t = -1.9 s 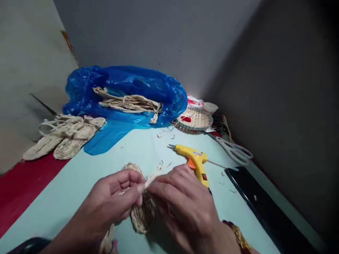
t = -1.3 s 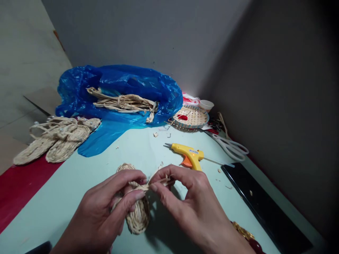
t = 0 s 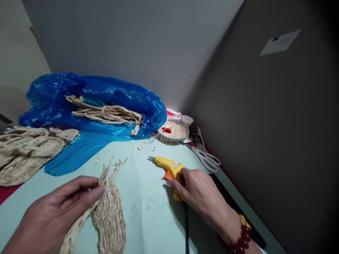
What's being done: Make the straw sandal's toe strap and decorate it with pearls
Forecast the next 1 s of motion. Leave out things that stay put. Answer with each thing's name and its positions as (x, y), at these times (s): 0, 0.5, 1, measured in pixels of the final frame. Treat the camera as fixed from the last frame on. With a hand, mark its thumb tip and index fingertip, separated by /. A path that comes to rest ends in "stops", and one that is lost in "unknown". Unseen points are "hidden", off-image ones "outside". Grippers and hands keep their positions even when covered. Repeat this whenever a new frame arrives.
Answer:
braided straw strap: (87, 210) (85, 222) (112, 229)
yellow hot glue gun: (174, 169) (164, 160) (156, 169)
left hand: (107, 189)/(96, 185) (103, 176)/(96, 187) (134, 208)/(129, 212)
right hand: (173, 176)/(185, 188) (165, 167)/(164, 175) (127, 203)/(142, 191)

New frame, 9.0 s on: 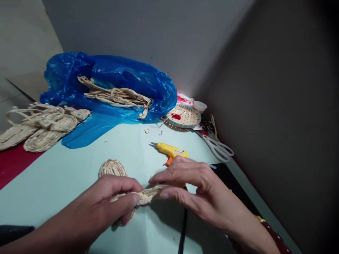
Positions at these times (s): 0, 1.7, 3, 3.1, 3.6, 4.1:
braided straw strap: (135, 198) (131, 184) (143, 191) (138, 190) (125, 181) (126, 191)
left hand: (145, 196)/(136, 217) (146, 179)/(130, 193) (137, 189)/(142, 174) (153, 193)/(154, 182) (145, 180)/(148, 181) (141, 190)/(143, 200)
right hand: (156, 197)/(149, 185) (149, 190)/(139, 189) (163, 196)/(165, 185) (156, 198)/(162, 185) (146, 197)/(151, 178) (155, 195)/(153, 208)

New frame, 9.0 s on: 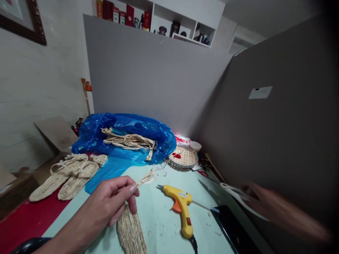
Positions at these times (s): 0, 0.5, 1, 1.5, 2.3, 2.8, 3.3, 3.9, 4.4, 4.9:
braided straw strap: (130, 190) (126, 183) (139, 194) (141, 197) (142, 201) (113, 210) (83, 219) (77, 214) (75, 218) (113, 232)
white-handled scissors: (233, 192) (206, 201) (162, 217) (164, 219) (165, 219) hidden hidden (216, 192) stops
frayed straw offcut: hidden hidden hidden hidden (124, 178) (124, 178) (124, 178) (120, 172) outside hidden
left hand: (143, 185)/(136, 202) (137, 174)/(138, 188) (147, 190)/(144, 209) (151, 192)/(150, 203) (150, 194)/(149, 210) unknown

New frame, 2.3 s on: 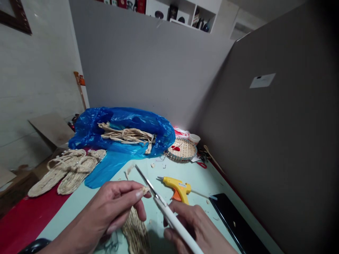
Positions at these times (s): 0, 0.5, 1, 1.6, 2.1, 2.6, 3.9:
braided straw strap: (142, 192) (113, 201) (83, 211) (77, 206) (75, 211) (113, 222) (126, 196)
white-handled scissors: (165, 208) hidden hidden (214, 182) stops
frayed straw offcut: (129, 171) (129, 171) (129, 171) (120, 165) (95, 244) hidden hidden

